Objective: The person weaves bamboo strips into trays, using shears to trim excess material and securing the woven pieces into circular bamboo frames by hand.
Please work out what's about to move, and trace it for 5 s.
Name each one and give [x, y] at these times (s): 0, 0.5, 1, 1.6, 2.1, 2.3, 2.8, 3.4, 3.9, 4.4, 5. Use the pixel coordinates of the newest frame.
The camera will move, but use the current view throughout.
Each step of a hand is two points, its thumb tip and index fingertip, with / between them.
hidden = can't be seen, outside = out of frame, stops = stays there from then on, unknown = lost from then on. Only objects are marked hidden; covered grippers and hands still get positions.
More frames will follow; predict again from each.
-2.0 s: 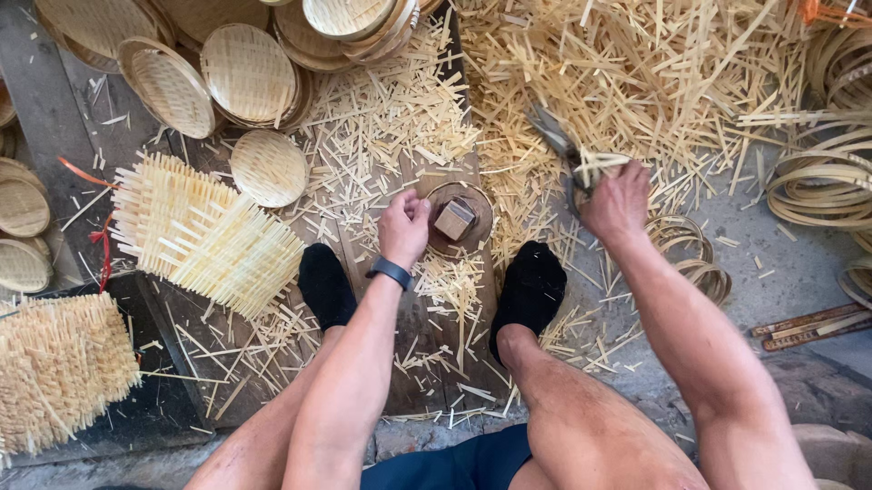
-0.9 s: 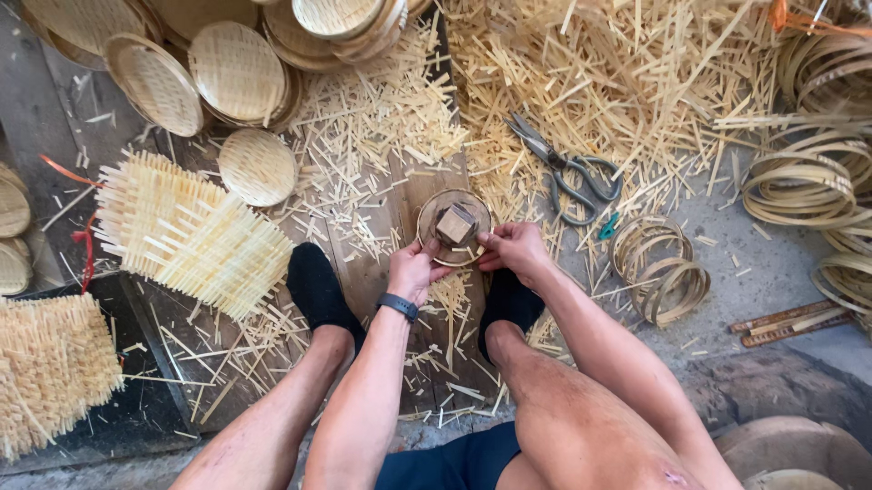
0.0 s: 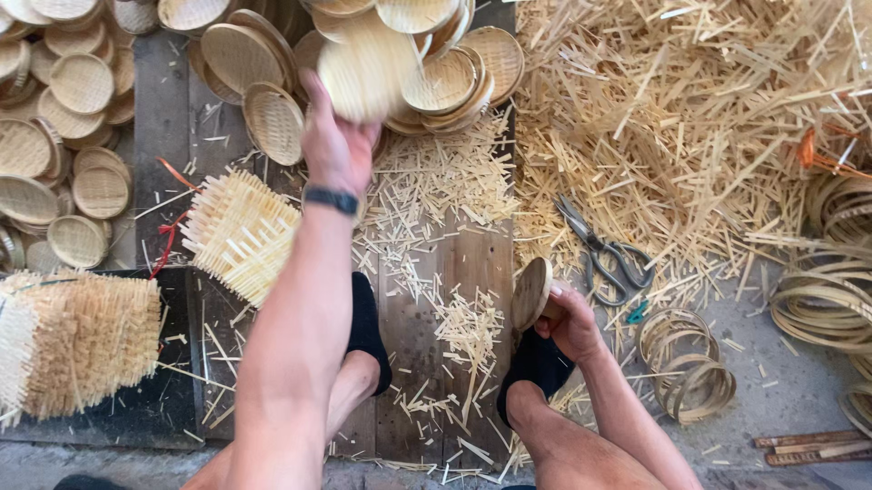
round wooden mold with block handle: [533, 294] [490, 285] [476, 280] [477, 280] [492, 277] hidden hidden hidden hidden hidden hidden
woven bamboo mat: [264, 261] [264, 261] [300, 271] [280, 266] [406, 250] [473, 273] stops
thin bamboo ring: [677, 342] [677, 342] [677, 342] [677, 342] [677, 342] [677, 342] [677, 342] [687, 349] [759, 287] [571, 304] [508, 394]
left hand: [304, 87]/[341, 82] [470, 276]/[481, 286] [290, 277]/[247, 295] [245, 272]/[238, 270] [357, 253]/[350, 242] [444, 274]/[434, 267] [451, 285]/[440, 272] [427, 264]/[398, 244] [448, 246]/[433, 230] [547, 280]/[577, 282] [464, 240]/[473, 307]
right hand: [557, 289]/[539, 290] [527, 277]/[499, 280] [497, 290]/[491, 278] [498, 290]/[495, 278] [529, 269]/[514, 265] [512, 283]/[519, 274] [513, 286]/[520, 271] [711, 355]/[719, 343] [804, 312]/[806, 315] [609, 316]/[644, 278] [499, 325]/[487, 307]

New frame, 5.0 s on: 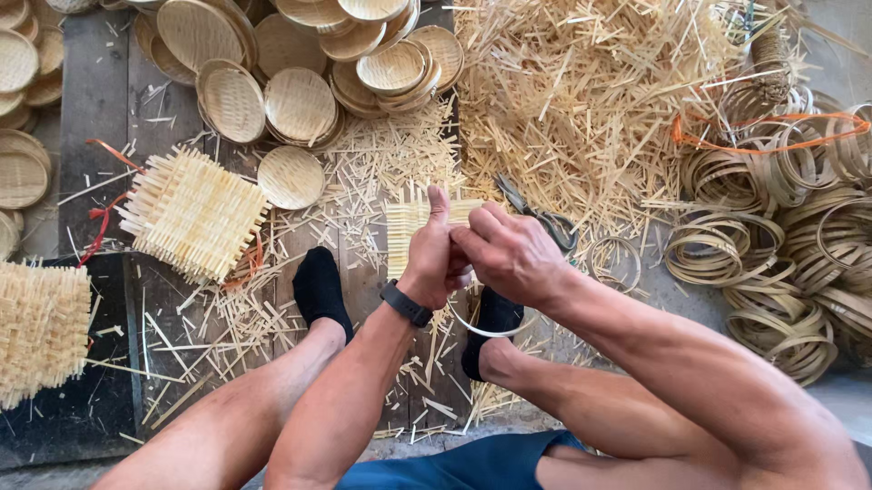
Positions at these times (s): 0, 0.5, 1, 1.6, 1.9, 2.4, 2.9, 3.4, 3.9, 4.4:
woven bamboo mat: [416, 231] [416, 231] [416, 231] [416, 231] [416, 231] [416, 231] [420, 238] [434, 237] [424, 228] [443, 206]
thin bamboo ring: [490, 297] [424, 224] [422, 243] [424, 246] [424, 245] [424, 248] [421, 249] [430, 243] [423, 238] [440, 210]
left hand: [427, 186]/[441, 245] [376, 184]/[395, 196] [401, 200]/[398, 220] [394, 251]/[389, 235] [392, 251]/[387, 242] [393, 249]/[386, 242] [394, 246]/[388, 245] [426, 213]/[431, 211] [421, 211]/[417, 220] [432, 232]/[429, 225]
right hand: [470, 250]/[459, 234] [485, 183]/[466, 204] [452, 206]/[452, 232] [452, 243]/[457, 235] [451, 242]/[457, 235] [452, 245]/[457, 239] [450, 245]/[454, 239] [421, 275]/[419, 286] [443, 225]/[449, 237] [581, 180]/[596, 186]

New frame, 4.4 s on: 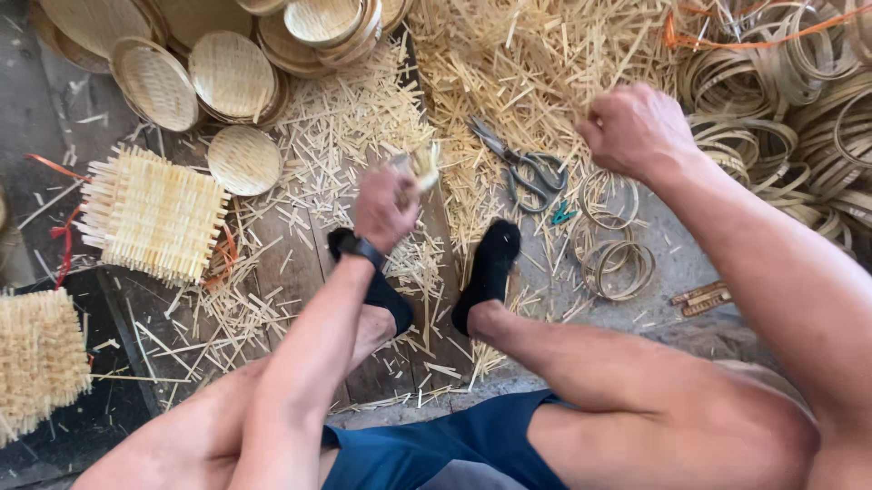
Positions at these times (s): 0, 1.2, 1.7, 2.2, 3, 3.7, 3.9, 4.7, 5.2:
large metal shears: [518, 163] [478, 199] [474, 191] [476, 185] [482, 175] [463, 177] [468, 173] [479, 169] [510, 152]
round wooden mold with block handle: [405, 174] [408, 202] [415, 201] [411, 200] [404, 203] [407, 208] [406, 204] [408, 211] [413, 213]
woven bamboo mat: [417, 171] [409, 191] [416, 189] [412, 191] [406, 196] [405, 199] [407, 196] [409, 208] [413, 212]
left hand: [414, 197]/[411, 189] [422, 212]/[404, 180] [428, 216]/[414, 182] [425, 217]/[404, 182] [415, 214]/[406, 191] [415, 218]/[410, 183] [427, 218]/[415, 179] [427, 228]/[427, 191] [432, 220]/[426, 193]
right hand: [578, 123]/[596, 129] [482, 218]/[502, 194] [494, 202]/[508, 188] [499, 189]/[510, 184] [491, 191]/[516, 177] [477, 194]/[500, 181] [480, 188]/[501, 167] [484, 192]/[510, 171] [516, 181]/[537, 174]

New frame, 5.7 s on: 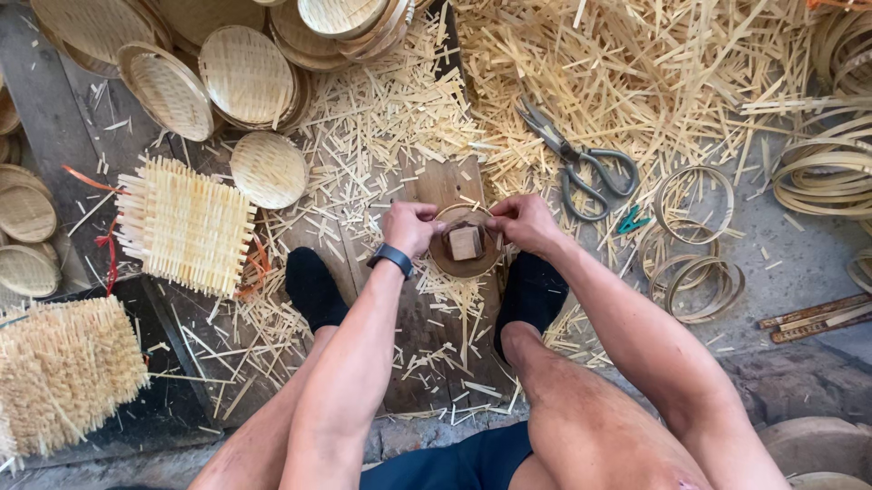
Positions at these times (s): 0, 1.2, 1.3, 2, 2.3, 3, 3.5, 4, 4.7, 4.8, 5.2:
round wooden mold with block handle: [465, 244] [454, 213] [463, 219] [496, 215] [473, 222] [423, 204] [416, 208] [416, 208] hidden hidden hidden
woven bamboo mat: [465, 245] [453, 215] [448, 209] [360, 140] outside hidden hidden hidden hidden hidden hidden
thin bamboo ring: [465, 237] [453, 215] [447, 211] [360, 140] outside hidden hidden hidden hidden hidden hidden
woven bamboo mat: [188, 227] [188, 227] [188, 227] [188, 227] [188, 227] [153, 215] [136, 236] [142, 192] [419, 208] [416, 203] [433, 199]
thin bamboo ring: [695, 204] [695, 204] [695, 204] [695, 204] [695, 204] [695, 204] [695, 204] [695, 204] [695, 204] [695, 204] [705, 190]
woven bamboo mat: hidden hidden hidden hidden hidden hidden hidden [164, 262] [217, 228] stops
left hand: [444, 225]/[435, 207] [433, 238]/[431, 234] [431, 237]/[430, 233] [315, 85]/[347, 117] [330, 90]/[365, 143] [234, 241]/[213, 228] [224, 243]/[216, 244] [262, 236]/[259, 246] [400, 215]/[392, 208] [397, 213]/[390, 205] [365, 205]/[347, 193]
right hand: [489, 223]/[489, 218] [486, 232]/[495, 227] [491, 224]/[495, 217] [516, 213]/[505, 210] [492, 220]/[482, 214] [466, 210]/[463, 217] [480, 204]/[474, 208] [487, 193]/[470, 200] [469, 199]/[473, 193] [464, 195]/[470, 190] [675, 198]/[699, 189]

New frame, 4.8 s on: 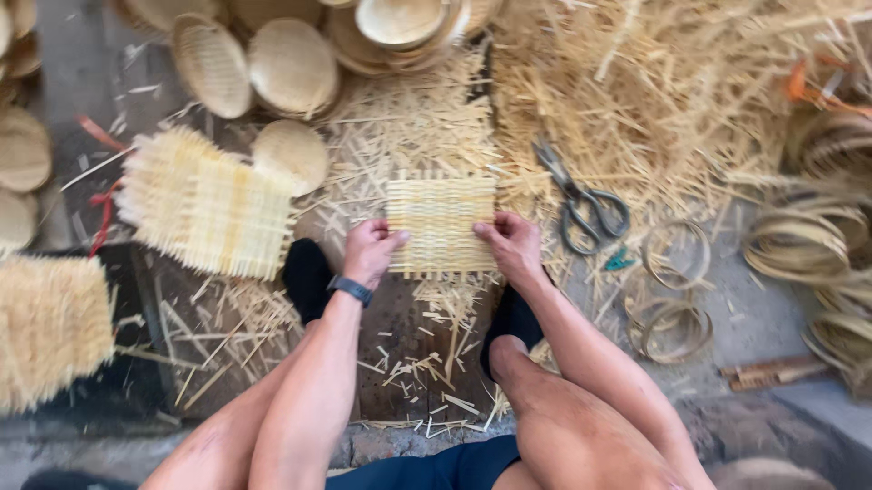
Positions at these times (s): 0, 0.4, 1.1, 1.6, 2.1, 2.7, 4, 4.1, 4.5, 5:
woven bamboo mat: [440, 225] [458, 222] [458, 222] [458, 222] [458, 222] [458, 222] [458, 222] [458, 222] [458, 222] [444, 218]
thin bamboo ring: [676, 253] [682, 249] [760, 278] outside [461, 263] [464, 295] [455, 223] stops
left hand: [405, 234]/[398, 226] [377, 222]/[358, 209] [442, 167]/[433, 153] [465, 188]/[521, 280] [375, 159]/[400, 179] [443, 198]/[425, 225] [426, 213]/[418, 205] [426, 214]/[417, 207] stops
right hand: [474, 225]/[478, 222] [653, 254]/[674, 249] [771, 240]/[769, 218] [494, 308]/[504, 275] [568, 176]/[525, 190] [496, 188]/[527, 221] [495, 210]/[501, 203] stops

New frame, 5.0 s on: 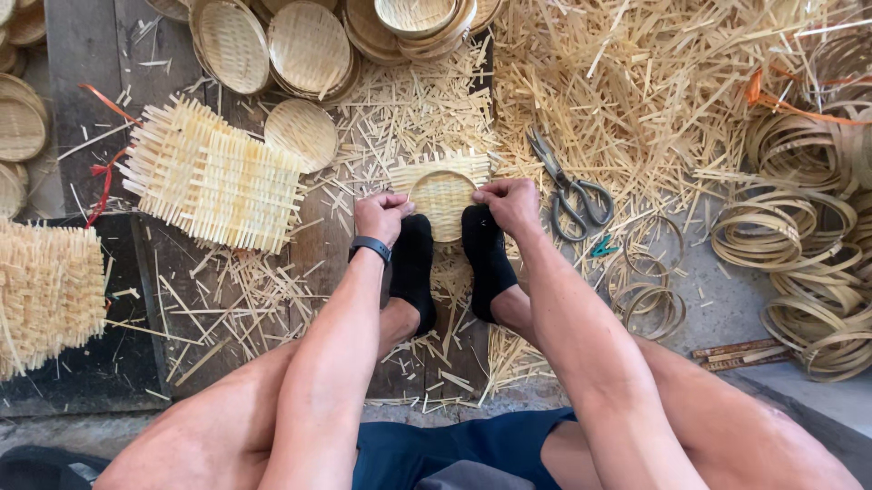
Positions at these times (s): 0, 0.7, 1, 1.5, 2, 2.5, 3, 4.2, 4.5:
large metal shears: [568, 188] [568, 188] [568, 188] [568, 188] [573, 188] [552, 205] [512, 211] [524, 197] [529, 201]
woven bamboo mat: [441, 195] [454, 189] [447, 189] [450, 191] [495, 218] [487, 182] [478, 187] stops
left hand: [410, 205]/[403, 197] [450, 161]/[443, 166] [448, 161]/[435, 177] [456, 178]/[445, 162] [461, 243]/[458, 224] [455, 214]/[469, 181] [462, 220]/[455, 183] [459, 219]/[450, 187] [461, 218]/[450, 188]
right hand: [476, 194]/[482, 189] [440, 232]/[438, 248] [475, 189]/[479, 193] [526, 160]/[529, 171] [571, 225]/[584, 208] [555, 245]/[560, 235] [525, 231]/[542, 217] [522, 217]/[555, 197] [527, 224]/[562, 204]

